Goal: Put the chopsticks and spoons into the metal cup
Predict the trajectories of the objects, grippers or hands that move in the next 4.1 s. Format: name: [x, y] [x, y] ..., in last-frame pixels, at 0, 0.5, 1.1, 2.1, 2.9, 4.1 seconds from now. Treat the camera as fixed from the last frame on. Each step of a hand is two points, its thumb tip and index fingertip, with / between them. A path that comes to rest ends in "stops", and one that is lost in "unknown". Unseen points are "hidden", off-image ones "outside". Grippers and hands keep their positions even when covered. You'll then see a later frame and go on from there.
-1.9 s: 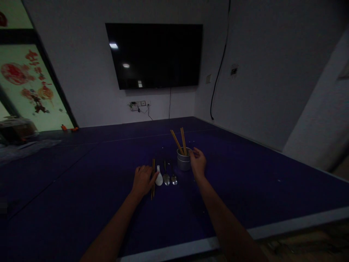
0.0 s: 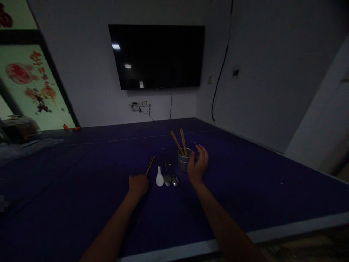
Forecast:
pair of wooden chopsticks: [147, 172] [169, 157] [214, 145] [193, 145] stops
white ceramic soup spoon: [159, 178] [159, 178] [159, 178] [159, 178] [160, 177] [170, 164]
left hand: [147, 180]/[145, 182] [159, 174]/[157, 176] [158, 173]/[157, 166] [158, 171]/[156, 168] [163, 185]/[163, 172] [170, 187]/[175, 175]
right hand: [194, 153]/[195, 146] [165, 162]/[163, 162] [204, 145]/[200, 146] [193, 148]/[192, 147] [168, 163]/[171, 170] [170, 158]/[166, 163]

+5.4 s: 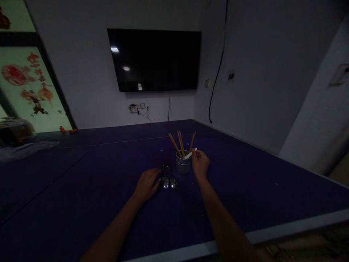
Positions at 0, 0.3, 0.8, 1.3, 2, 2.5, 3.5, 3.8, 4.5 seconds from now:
metal spoon: [165, 178] [165, 178] [165, 178] [165, 178] [165, 178] [165, 178] [163, 171] [164, 168] [200, 153]
left hand: [160, 180]/[162, 172] [160, 180]/[162, 173] [160, 181]/[161, 174] [160, 181]/[161, 175] [160, 182]/[162, 176] [166, 189]/[168, 178] [160, 182]/[167, 182] [163, 185]/[168, 185] [162, 182]/[167, 179]
right hand: [193, 149]/[191, 154] [193, 149]/[192, 154] [193, 150]/[192, 155] [193, 148]/[189, 154] [191, 151]/[190, 149] [187, 155]/[183, 154] [164, 169]/[165, 174] [162, 166]/[161, 169] [201, 151]/[200, 155]

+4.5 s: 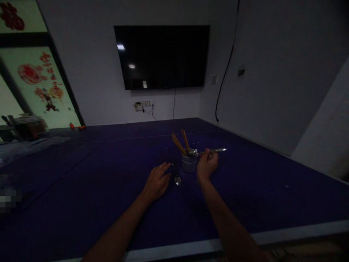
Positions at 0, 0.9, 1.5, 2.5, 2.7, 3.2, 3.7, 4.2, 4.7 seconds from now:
metal spoon: [206, 151] [204, 150] [197, 149] [198, 151] [198, 151] [198, 151] [198, 151] hidden hidden
metal spoon: [177, 177] [177, 177] [177, 177] [176, 178] [176, 177] [174, 170] [161, 172] [161, 174] [207, 154]
left hand: [167, 179]/[172, 176] [168, 180]/[171, 177] [168, 181]/[171, 178] [169, 181]/[168, 183] [169, 181]/[168, 184] [168, 178]/[166, 180] [160, 172]/[163, 169] [161, 174]/[161, 173] [164, 175]/[165, 173]
right hand: [208, 149]/[206, 154] [201, 148]/[199, 152] [192, 149]/[195, 153] [173, 171]/[176, 172] [175, 172]/[178, 173] [175, 170]/[175, 173] [163, 171]/[161, 172] [160, 174]/[157, 172] [206, 156]/[202, 155]

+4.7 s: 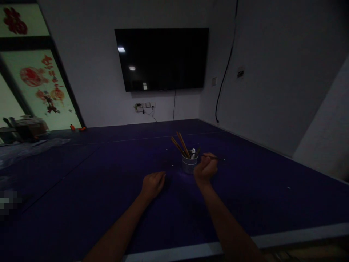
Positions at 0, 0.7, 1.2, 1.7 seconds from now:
metal spoon: [206, 156] [199, 151] [196, 152] [195, 155]
right hand: [206, 158]/[202, 156] [198, 152]/[194, 152] [194, 152]/[196, 155] [189, 153]/[194, 152]

